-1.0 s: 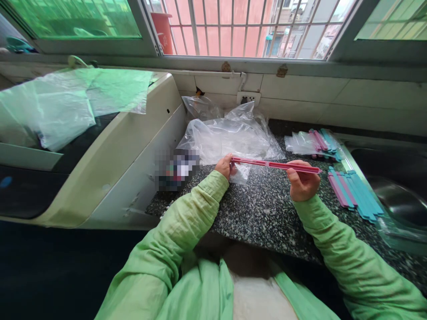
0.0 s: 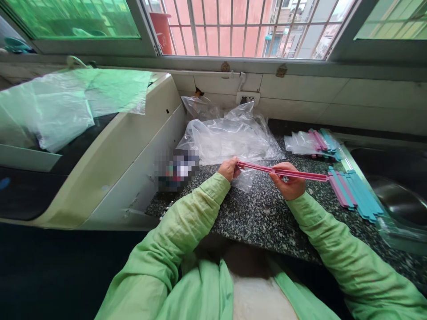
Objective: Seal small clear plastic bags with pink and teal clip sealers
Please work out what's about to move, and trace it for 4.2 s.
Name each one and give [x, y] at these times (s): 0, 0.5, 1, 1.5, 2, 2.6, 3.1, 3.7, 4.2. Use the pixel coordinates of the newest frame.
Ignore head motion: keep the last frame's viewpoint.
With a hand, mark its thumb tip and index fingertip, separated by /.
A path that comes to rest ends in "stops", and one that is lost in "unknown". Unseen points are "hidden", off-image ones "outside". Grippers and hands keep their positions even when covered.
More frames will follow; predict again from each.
pink clip sealer: [279, 172] [279, 172] [283, 167] [277, 173] [275, 175] [272, 176] [270, 172] [262, 171] [253, 169]
left hand: [239, 152]/[243, 168] [244, 155]/[244, 168] [254, 168]/[249, 173] [253, 162]/[249, 174] [251, 158]/[247, 173] [249, 162]/[246, 169] [247, 159]/[241, 167] [249, 161]/[245, 169] [251, 164]/[248, 170]

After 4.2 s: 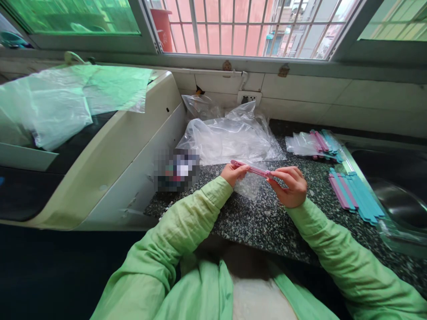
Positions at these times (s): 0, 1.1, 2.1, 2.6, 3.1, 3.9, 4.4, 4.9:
left hand: [252, 165]/[249, 171] [252, 165]/[248, 174] [246, 172]/[249, 174] [249, 173]/[251, 175] [252, 173]/[248, 176] [251, 165]/[244, 171] [258, 175]/[251, 177] [258, 175]/[250, 176]
right hand: [269, 178]/[269, 175] [261, 178]/[260, 175] [260, 178]/[260, 177] [260, 178]/[260, 177] [259, 179]/[260, 177] [258, 180]/[259, 178] [259, 182]/[259, 175] [258, 182]/[260, 183]

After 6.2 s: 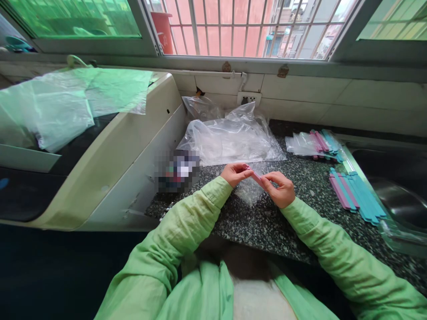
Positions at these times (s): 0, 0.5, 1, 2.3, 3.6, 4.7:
pink clip sealer: [257, 178] [256, 177] [255, 176] [255, 173] [259, 170] [267, 166]
small clear plastic bag: [252, 190] [251, 189] [251, 189] [252, 188] [255, 185] [264, 182]
left hand: [256, 171]/[250, 173] [254, 171]/[250, 173] [254, 173]/[250, 175] [255, 170]/[249, 173] [259, 177]/[250, 180] [258, 179]/[250, 185]
right hand: [263, 179]/[261, 181] [260, 180]/[260, 180] [259, 181]/[259, 181] [259, 180]/[260, 178] [264, 176]/[267, 178] [272, 171]/[274, 172]

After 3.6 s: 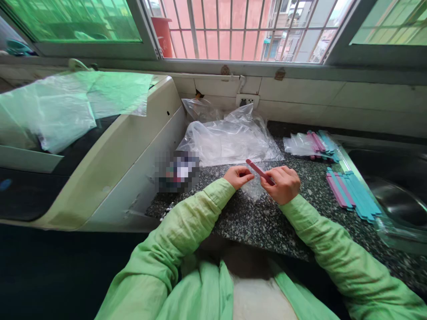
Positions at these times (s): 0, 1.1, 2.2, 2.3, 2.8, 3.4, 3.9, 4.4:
pink clip sealer: [258, 170] [265, 166] [256, 166] [256, 165] [256, 165] [252, 161] [255, 163] [258, 168]
small clear plastic bag: [254, 185] [262, 182] [250, 177] [249, 177] [249, 176] [247, 171] [251, 175] [264, 180]
left hand: [258, 177]/[249, 180] [257, 178]/[249, 185] [248, 162]/[243, 165] [248, 161]/[242, 165] [248, 161]/[243, 164] [242, 158]/[240, 161] [245, 160]/[240, 163] [248, 159]/[241, 166]
right hand: [263, 176]/[265, 177] [270, 171]/[272, 172] [263, 175]/[264, 175] [264, 175]/[264, 176] [264, 174]/[264, 176] [263, 175]/[263, 179] [267, 171]/[270, 164] [267, 171]/[267, 166]

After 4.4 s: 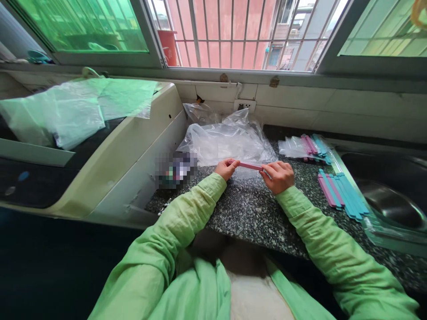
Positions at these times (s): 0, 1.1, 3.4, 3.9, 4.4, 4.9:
pink clip sealer: [250, 166] [305, 144] hidden [308, 143] stops
small clear plastic bag: [248, 172] [296, 146] stops
large crinkled clear plastic bag: [244, 132] [244, 132] [244, 132] [241, 131] [258, 141] [276, 181]
left hand: [242, 159]/[236, 166] [304, 146]/[300, 139] [251, 179]/[251, 176] [249, 168]/[250, 165] [240, 150]/[243, 148] [252, 182]/[251, 177]
right hand: [260, 170]/[261, 166] [306, 154]/[307, 156] unknown

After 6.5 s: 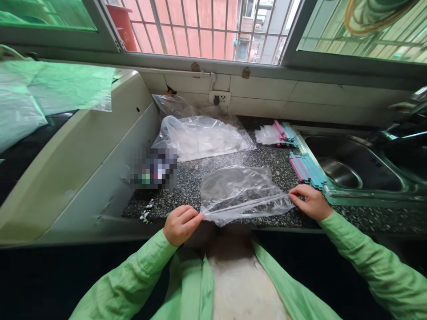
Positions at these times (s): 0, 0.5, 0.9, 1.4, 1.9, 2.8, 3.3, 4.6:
large crinkled clear plastic bag: [243, 195] [243, 196] [244, 195] [250, 187] [250, 188] [241, 185] [241, 189] [247, 182]
left hand: [201, 218]/[206, 217] [193, 183]/[196, 176] [208, 177]/[204, 179] [223, 209]/[221, 198] [230, 224]/[230, 225] [208, 224]/[210, 222] [230, 168]/[229, 168] [254, 138]/[250, 142]
right hand: [288, 195]/[289, 197] [274, 169]/[270, 167] [267, 171]/[268, 172] [268, 162]/[269, 161] [266, 159]/[268, 158] [261, 155]/[263, 155] [281, 186]/[282, 182] [297, 194]/[295, 197]

